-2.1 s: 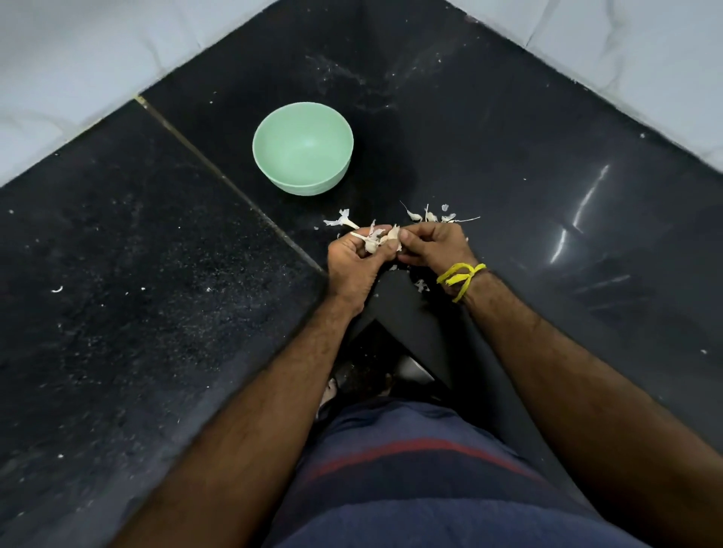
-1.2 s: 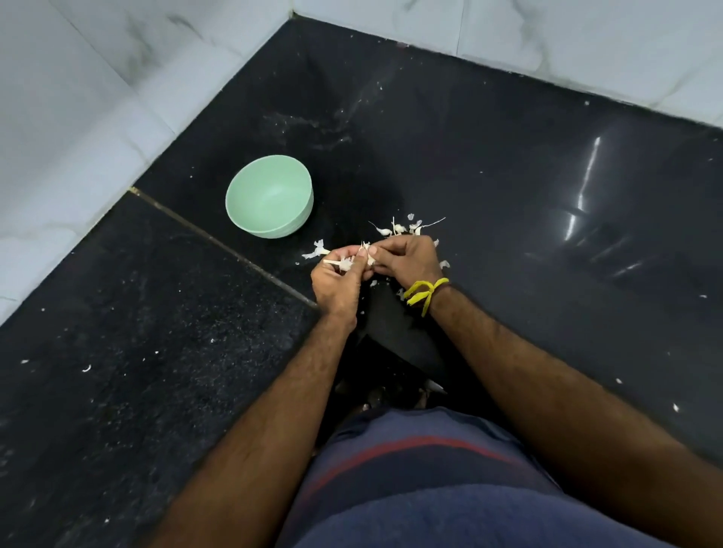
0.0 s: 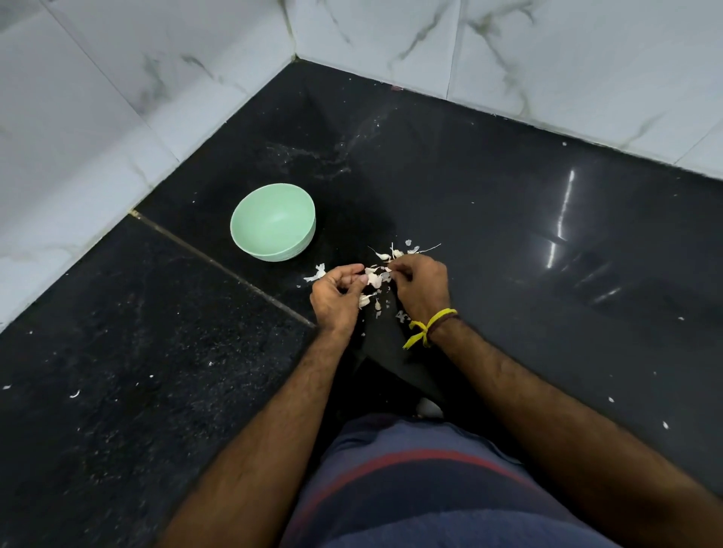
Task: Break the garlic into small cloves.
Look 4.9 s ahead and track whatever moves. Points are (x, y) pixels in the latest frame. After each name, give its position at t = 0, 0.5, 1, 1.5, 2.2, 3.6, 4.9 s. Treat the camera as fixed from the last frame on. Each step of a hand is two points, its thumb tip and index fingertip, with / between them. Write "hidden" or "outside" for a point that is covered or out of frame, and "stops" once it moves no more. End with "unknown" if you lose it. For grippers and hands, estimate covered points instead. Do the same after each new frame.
garlic bulb: (373, 279) (365, 279) (379, 273) (377, 257) (365, 259) (371, 289) (370, 283)
left hand: (366, 278)/(362, 266) (359, 276)/(360, 268) (380, 276)/(379, 265) (375, 259)/(373, 252) (367, 261)/(367, 248) (369, 288)/(367, 280) (370, 282)/(369, 274)
right hand: (394, 273)/(389, 268) (383, 273)/(382, 279) (381, 278)/(381, 272) (380, 257)/(379, 259) (406, 254)/(398, 245) (374, 286)/(371, 280) (391, 259)/(395, 246)

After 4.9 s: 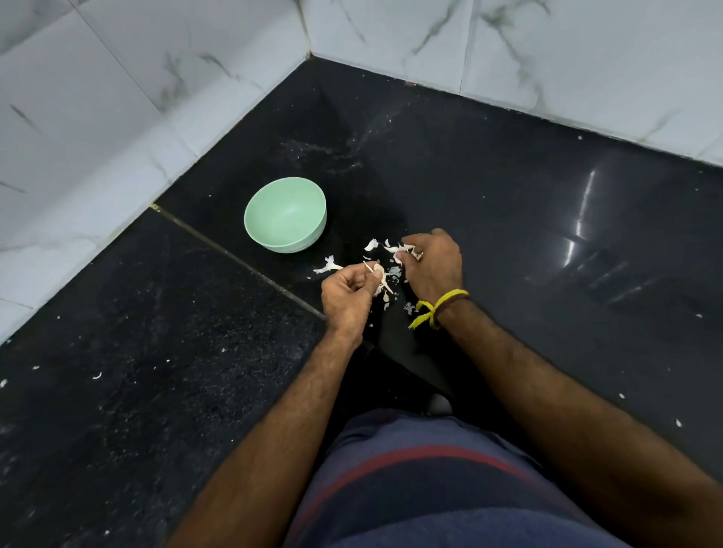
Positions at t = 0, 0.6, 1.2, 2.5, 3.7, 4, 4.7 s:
garlic bulb: (378, 275) (384, 275) (382, 277) (393, 261) (392, 264) (399, 252) (395, 254)
left hand: (378, 273)/(377, 266) (387, 270)/(386, 266) (385, 277)/(381, 275) (366, 273)/(361, 250) (383, 261)/(385, 261) (377, 259)/(377, 253) (393, 312)/(345, 261)
right hand: (400, 251)/(404, 239) (386, 270)/(387, 274) (387, 276)/(386, 276) (398, 267)/(394, 262) (388, 268)/(389, 267) (405, 257)/(405, 249) (392, 295)/(432, 239)

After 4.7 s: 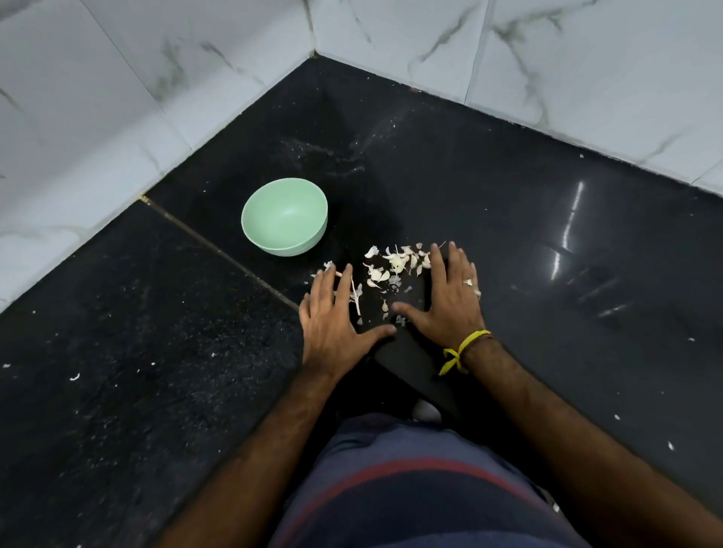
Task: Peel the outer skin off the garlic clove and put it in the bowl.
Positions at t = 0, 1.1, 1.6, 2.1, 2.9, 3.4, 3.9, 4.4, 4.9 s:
garlic bulb: (396, 263) hidden (407, 253) (398, 241) (395, 237) (402, 241) stops
small garlic clove: hidden hidden hidden hidden hidden hidden hidden (408, 232) (403, 281)
left hand: (393, 323)/(346, 267) (317, 274)/(319, 263) (329, 273)/(332, 259) (353, 261)/(356, 249) (365, 288)/(370, 269) (365, 286)/(368, 268) (364, 287)/(366, 270) (366, 285)/(368, 268) (364, 291)/(367, 273)
right hand: (392, 305)/(435, 250) (362, 259)/(356, 245) (351, 283)/(342, 270) (408, 239)/(410, 235) (390, 267)/(394, 254) (409, 247)/(403, 248) (412, 223)/(410, 230) (409, 233)/(410, 241) (410, 283)/(406, 279)

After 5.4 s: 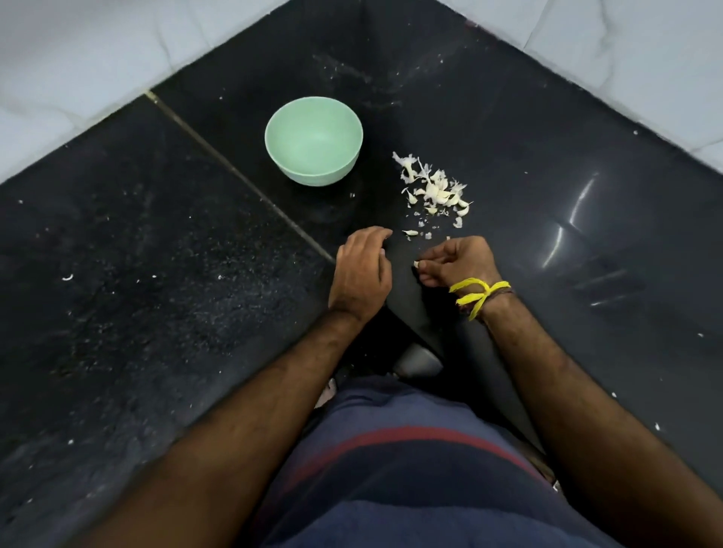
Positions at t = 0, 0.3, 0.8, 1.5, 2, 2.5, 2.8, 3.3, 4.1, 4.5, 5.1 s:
small garlic clove: (416, 264) (412, 266) (407, 265) (402, 267) hidden hidden hidden (425, 241) (416, 219) (427, 224) (408, 209)
left hand: (379, 257)/(385, 236) (381, 258)/(387, 236) (380, 259)/(387, 240) (381, 259)/(388, 240) (383, 261)/(385, 240) (384, 256)/(379, 236) (379, 253)/(382, 236) (415, 245)/(418, 238) (405, 223)/(407, 224) (412, 226)/(418, 224) (407, 215)/(403, 218)
right hand: (421, 267)/(426, 265) (417, 262)/(413, 262) (416, 259)/(410, 260) (409, 267)/(406, 266) (406, 251)/(406, 247) (398, 247)/(396, 243) (407, 254)/(406, 253) (428, 245)/(425, 241) (425, 227)/(418, 222) (431, 231)/(429, 226) (409, 225)/(410, 205)

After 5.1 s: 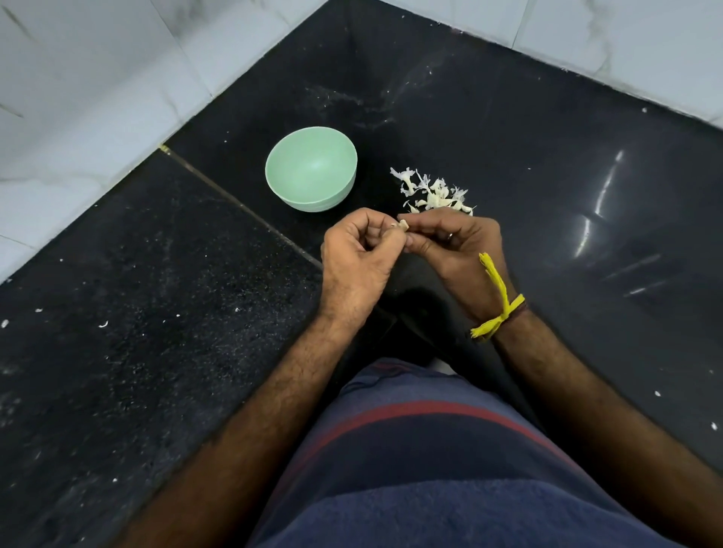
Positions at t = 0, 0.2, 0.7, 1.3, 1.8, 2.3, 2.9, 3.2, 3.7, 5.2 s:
small garlic clove: (402, 225) (407, 223) (422, 214) (421, 213) (418, 223) (419, 231) (414, 228) (409, 226) (411, 228) (395, 226)
left hand: (401, 231)/(399, 234) (402, 230)/(402, 233) (396, 218)/(405, 222) (410, 219)/(410, 216) (407, 224)/(413, 221) (413, 230)/(423, 230) (403, 225)/(405, 221) (402, 228)/(401, 220) (406, 235)/(410, 227) (394, 231)/(395, 221)
right hand: (405, 241)/(404, 220) (411, 234)/(408, 215) (427, 220)/(418, 205) (426, 219)/(417, 206) (426, 228)/(414, 220) (423, 235)/(413, 225) (421, 231)/(413, 227) (417, 232)/(408, 228) (413, 227)/(410, 222) (425, 217)/(425, 213)

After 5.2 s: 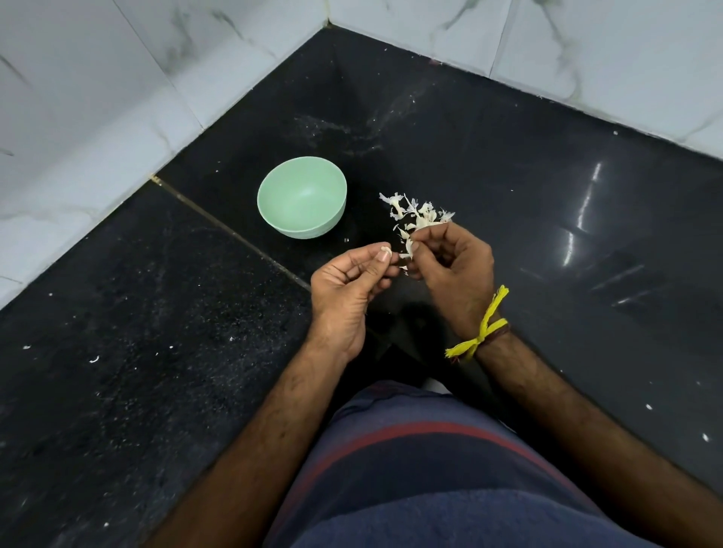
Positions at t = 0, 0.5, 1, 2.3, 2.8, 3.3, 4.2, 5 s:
small garlic clove: (386, 251) (346, 251) (340, 261) (314, 200) stops
small garlic clove: hidden hidden hidden hidden hidden (420, 209) (409, 291) (406, 295)
left hand: (386, 259)/(386, 249) (351, 259)/(347, 251) (339, 268)/(335, 259) (345, 266)/(343, 271) (381, 259)/(374, 265) (375, 257)/(372, 258) (379, 290)/(379, 285) (383, 294)/(380, 284)
right hand: (415, 244)/(415, 240) (397, 246)/(390, 243) (363, 251)/(360, 248) (416, 197)/(404, 196) (410, 230)/(411, 233) (411, 212)/(413, 215) (411, 292)/(411, 291) (410, 290)/(408, 294)

